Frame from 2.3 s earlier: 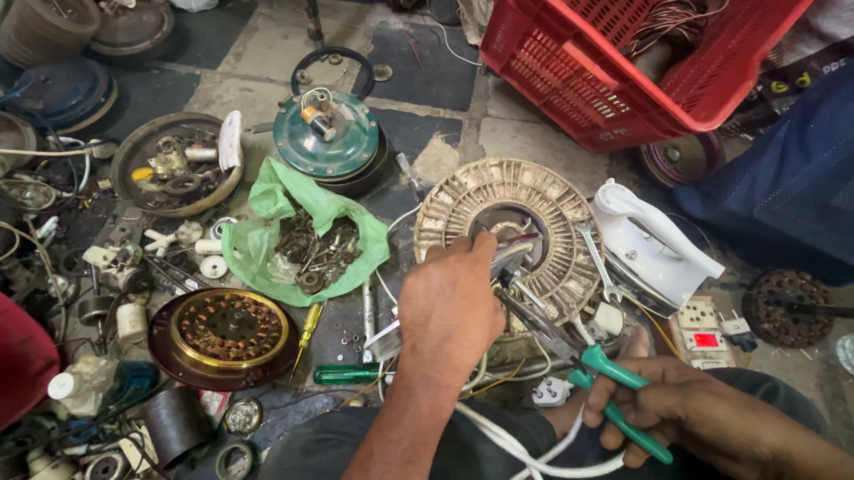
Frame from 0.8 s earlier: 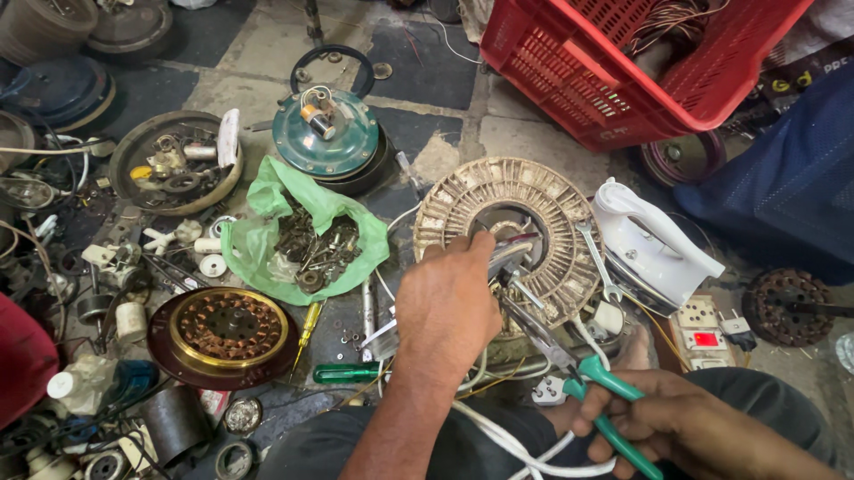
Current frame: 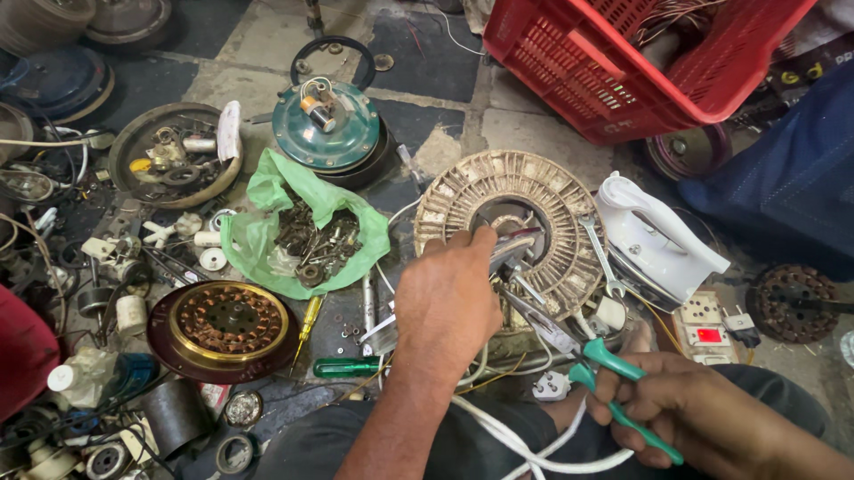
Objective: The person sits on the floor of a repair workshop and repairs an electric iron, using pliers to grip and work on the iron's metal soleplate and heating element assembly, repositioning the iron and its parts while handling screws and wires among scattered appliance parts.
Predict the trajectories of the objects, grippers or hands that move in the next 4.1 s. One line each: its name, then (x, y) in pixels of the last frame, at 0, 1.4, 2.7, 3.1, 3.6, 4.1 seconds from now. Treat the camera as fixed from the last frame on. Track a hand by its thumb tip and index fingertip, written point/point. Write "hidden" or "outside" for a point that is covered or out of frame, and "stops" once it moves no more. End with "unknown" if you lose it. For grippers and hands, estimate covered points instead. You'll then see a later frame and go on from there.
right hand: (632, 403)/(604, 397) (640, 409)/(599, 402) (620, 431)/(584, 413) (616, 416)/(585, 410) (613, 414)/(584, 411) (617, 422)/(604, 369)

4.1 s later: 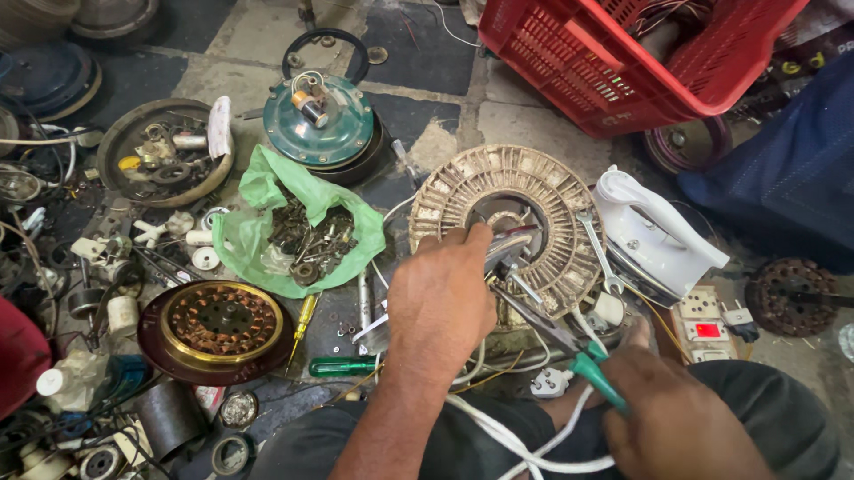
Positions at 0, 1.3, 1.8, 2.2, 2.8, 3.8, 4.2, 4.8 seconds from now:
green-handled long-nose pliers: (576, 355) (578, 373) (581, 373) (581, 371) (581, 355) (582, 369) (581, 351) (580, 371)
right hand: (615, 418)/(603, 365) (615, 420)/(581, 411) (619, 426)/(586, 417) (615, 414)/(585, 408) (632, 430)/(603, 381) (621, 411)/(595, 409) (623, 433)/(601, 387) (617, 420)/(590, 409)

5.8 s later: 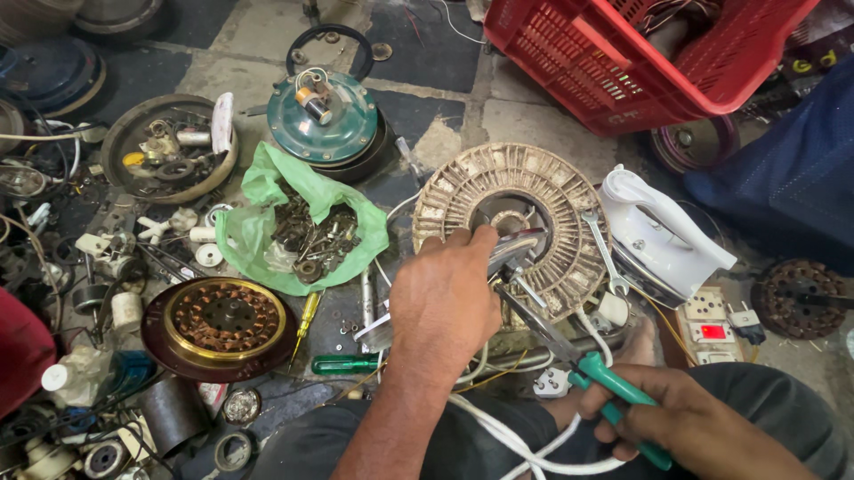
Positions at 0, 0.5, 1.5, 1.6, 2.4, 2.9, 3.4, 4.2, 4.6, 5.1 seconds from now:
right hand: (616, 421)/(592, 400) (641, 429)/(608, 386) (618, 422)/(592, 412) (619, 420)/(592, 411) (624, 427)/(593, 411) (625, 432)/(605, 379) (602, 431)/(573, 408) (613, 426)/(585, 414) (623, 434)/(587, 414) (629, 420)/(579, 393)

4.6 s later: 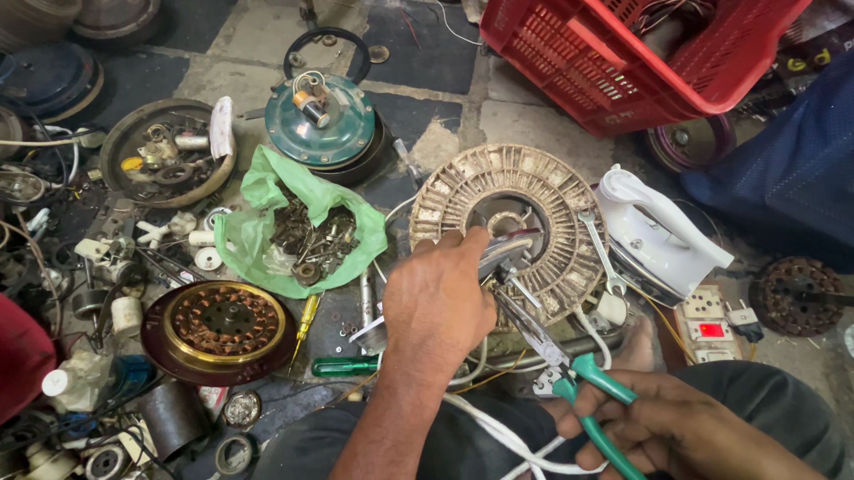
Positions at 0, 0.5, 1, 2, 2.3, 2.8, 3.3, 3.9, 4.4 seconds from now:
green-handled long-nose pliers: (574, 375) (575, 370) (574, 374) (609, 314) (568, 272) (591, 287) (591, 287) (565, 281) (540, 389)
iron soleplate assembly with white cord: (491, 263) (490, 263) (491, 264) (480, 258) (478, 255) (473, 250) (473, 250) (489, 268) (478, 268)
left hand: (479, 292)/(479, 240) (481, 294)/(476, 244) (478, 293)/(478, 248) (473, 281)/(466, 242) (472, 285)/(462, 234) (472, 277)/(459, 229) (469, 276)/(457, 234) (473, 288)/(479, 248) (468, 293)/(464, 257)
right hand: (622, 433)/(587, 413) (628, 419)/(578, 393) (623, 427)/(585, 410) (614, 362)/(620, 330) (536, 316)/(548, 286) (495, 291)/(490, 270) (495, 297)/(480, 267) (582, 319)/(596, 294) (583, 453)/(549, 424)

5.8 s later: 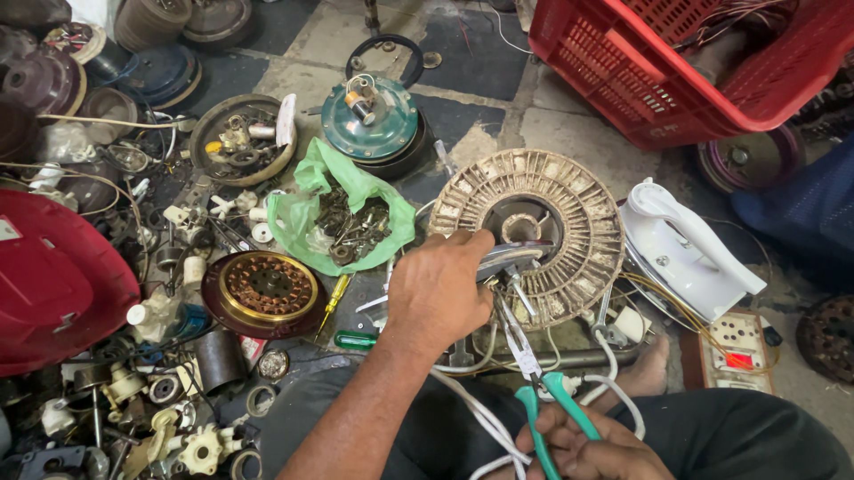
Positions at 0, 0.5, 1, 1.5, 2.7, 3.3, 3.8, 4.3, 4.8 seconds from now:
green-handled long-nose pliers: (538, 384) (537, 382) (542, 380) (560, 376) (587, 286) stops
red-handled pliers: hidden hidden hidden hidden outside hidden hidden (748, 454) (769, 473)
iron soleplate assembly with white cord: (494, 267) (493, 265) (494, 265) (497, 264) hidden (458, 248) (481, 254) (492, 261) (494, 263)
right hand: (586, 465)/(539, 421) (591, 465)/(542, 422) (584, 459)/(546, 431) (590, 447)/(579, 395) outside outside outside outside/(710, 454) outside/(723, 462)

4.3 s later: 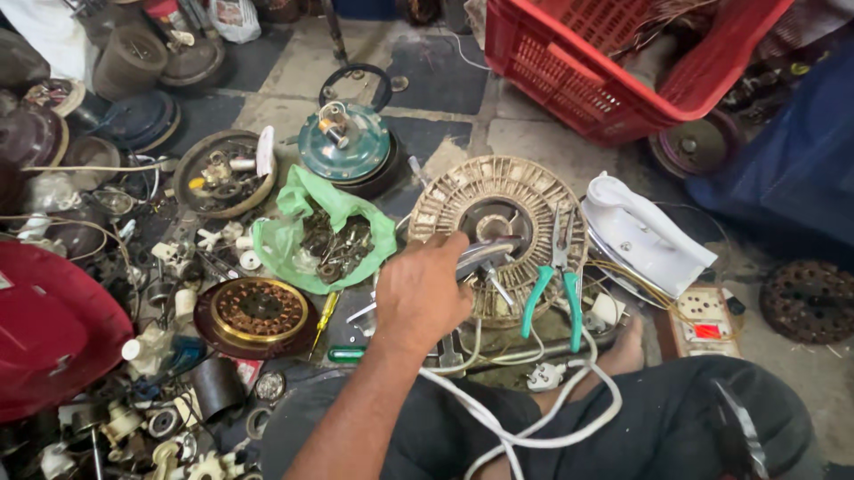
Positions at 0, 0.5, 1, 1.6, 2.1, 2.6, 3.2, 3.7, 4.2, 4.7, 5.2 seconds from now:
red-handled pliers: (738, 424) (760, 441) (537, 387) (531, 369) (533, 369) (532, 366) (535, 368) (531, 363) (542, 355) (531, 362) (542, 350)
right hand: (712, 473)/(704, 430) outside/(718, 437) (581, 466)/(542, 418) (567, 445)/(522, 395) (559, 442)/(530, 392) (564, 440)/(525, 397) (570, 438)/(535, 403) (566, 437)/(518, 396) (576, 439)/(551, 390) (571, 436)/(523, 394) (573, 435)/(547, 382)

